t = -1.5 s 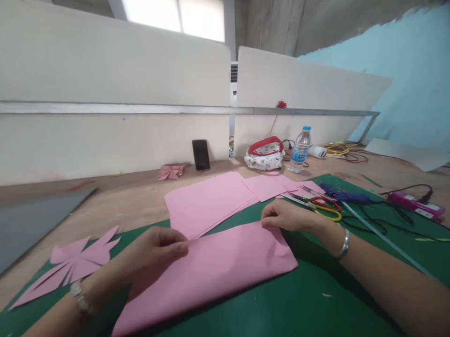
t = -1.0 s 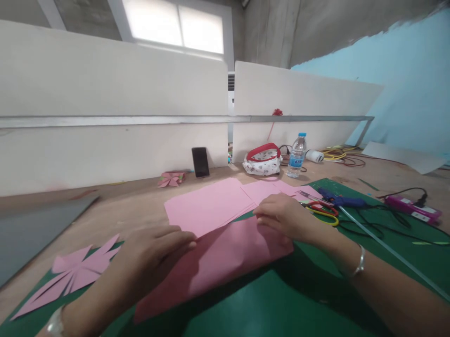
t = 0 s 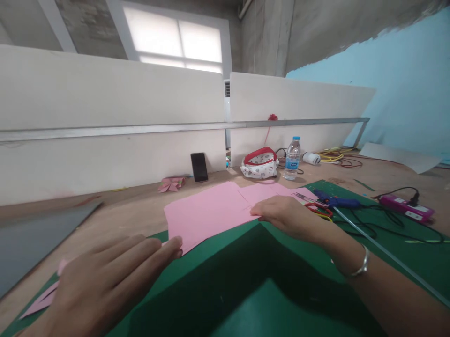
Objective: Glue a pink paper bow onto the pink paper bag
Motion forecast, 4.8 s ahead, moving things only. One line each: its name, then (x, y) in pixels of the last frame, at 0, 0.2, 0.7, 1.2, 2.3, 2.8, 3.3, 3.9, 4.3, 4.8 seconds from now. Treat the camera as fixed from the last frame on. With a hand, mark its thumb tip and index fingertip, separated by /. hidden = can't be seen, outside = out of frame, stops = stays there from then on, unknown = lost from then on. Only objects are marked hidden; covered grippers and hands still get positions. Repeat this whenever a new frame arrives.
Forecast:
folded pink paper sheet: (218, 229) (209, 248) (210, 273) (214, 271) (210, 239) (211, 233) (212, 232) (213, 238) stops
left hand: (156, 273)/(186, 243) (169, 254)/(180, 247) (185, 251)/(177, 269) (183, 255)/(181, 260) (179, 246)/(168, 235) (175, 251)/(173, 248) (172, 247)/(173, 247) (171, 241)/(171, 246) (170, 241)/(173, 241) (174, 238)/(173, 242)
right hand: (261, 215)/(253, 222) (260, 216)/(258, 222) (254, 225)/(252, 231) (251, 226)/(249, 232) (260, 201)/(255, 203) (259, 193)/(256, 197) (265, 187)/(260, 191) (264, 196)/(264, 194) (267, 198)/(262, 196) (262, 193)/(264, 196)

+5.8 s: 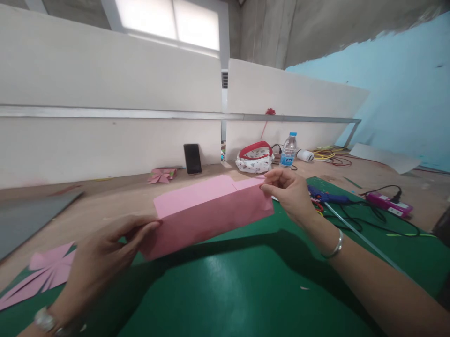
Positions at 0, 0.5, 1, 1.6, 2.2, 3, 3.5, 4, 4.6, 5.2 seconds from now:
folded pink paper sheet: (212, 220) (213, 234) (205, 245) (206, 260) (214, 254) (220, 253) (209, 260) (211, 260) (215, 250) (216, 249)
right hand: (261, 186)/(266, 179) (256, 192)/(257, 191) (248, 212)/(245, 216) (250, 216)/(247, 218) (250, 216)/(246, 219) (250, 219)/(250, 220) (251, 218)/(249, 222) (257, 217)/(251, 221) (261, 214)/(255, 220) (261, 215)/(256, 220)

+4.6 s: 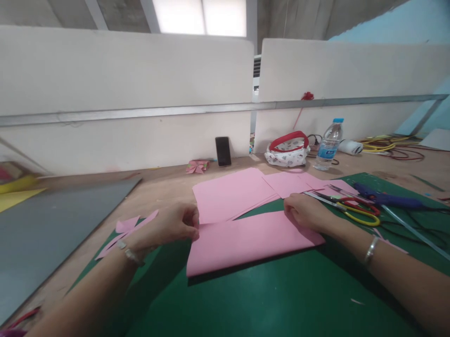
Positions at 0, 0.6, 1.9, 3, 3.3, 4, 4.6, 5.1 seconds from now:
folded pink paper sheet: (250, 240) (250, 239) (251, 243) (253, 242) (252, 242) (253, 239) (250, 248) (263, 262)
left hand: (198, 236)/(193, 228) (198, 234)/(195, 230) (243, 227)/(229, 239) (268, 294)/(267, 220) (269, 291)/(277, 240) (277, 275)/(288, 249) outside/(263, 269) (228, 312)/(216, 271)
right hand: (295, 210)/(289, 215) (295, 210)/(289, 215) (286, 211)/(283, 212) (261, 244)/(264, 244) (323, 240)/(330, 252) (286, 212)/(286, 205) (283, 212)/(284, 204) (286, 204)/(286, 206)

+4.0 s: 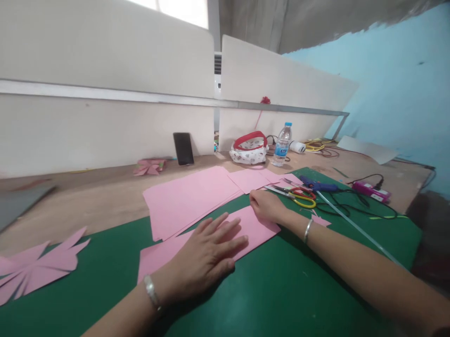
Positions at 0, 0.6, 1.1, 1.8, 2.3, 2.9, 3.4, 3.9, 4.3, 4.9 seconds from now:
folded pink paper sheet: (218, 240) (214, 250) (227, 261) (255, 206) (205, 222) (224, 245) (223, 238) (224, 240) (224, 240) (224, 245)
left hand: (240, 270)/(250, 242) outside/(227, 268) (187, 329)/(173, 286) (238, 224)/(243, 189) unknown

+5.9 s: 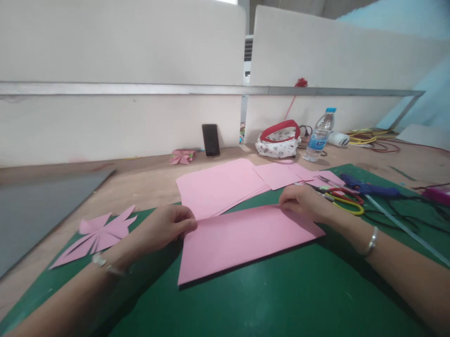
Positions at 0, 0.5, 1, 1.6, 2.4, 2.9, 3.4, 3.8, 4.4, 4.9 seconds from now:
folded pink paper sheet: (244, 240) (241, 241) (255, 232) (254, 232) (251, 231) (249, 232) (252, 231) (249, 231) (249, 232) (245, 232)
left hand: (198, 223)/(188, 235) (199, 227)/(205, 231) (244, 237)/(226, 247) (252, 234)/(252, 231) (267, 268)/(280, 239) (267, 270)/(280, 242) (263, 265)/(268, 226) (267, 270)/(269, 227) (268, 276)/(267, 222) (271, 262)/(272, 227)
right hand: (283, 205)/(282, 210) (281, 204)/(279, 211) (289, 199)/(289, 205) (289, 198)/(286, 199) (285, 200)/(284, 196) (309, 253)/(301, 250) outside/(266, 256) (323, 263)/(315, 249) (329, 272)/(318, 234) (274, 216)/(263, 204)

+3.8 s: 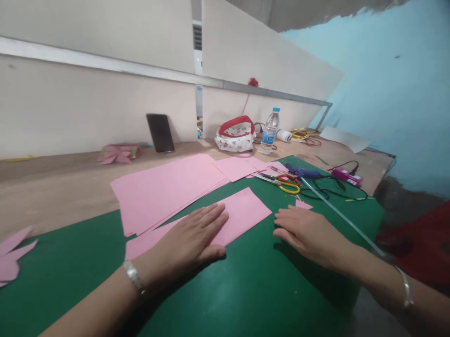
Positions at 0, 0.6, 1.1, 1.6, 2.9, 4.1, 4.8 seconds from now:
folded pink paper sheet: (207, 226) (208, 227) (204, 228) (203, 234) (211, 231) (189, 191) (161, 205)
left hand: (226, 257)/(228, 217) (227, 263)/(226, 214) (228, 249)/(230, 217) (255, 296)/(226, 241) (145, 235)/(145, 213) (96, 218)/(86, 205) (55, 235)/(90, 226)
right hand: (271, 237)/(267, 227) (276, 242)/(269, 214) (233, 206)/(223, 197) (237, 206)/(224, 198) (242, 203)/(243, 208) (257, 186)/(245, 187) (211, 252)/(193, 237)

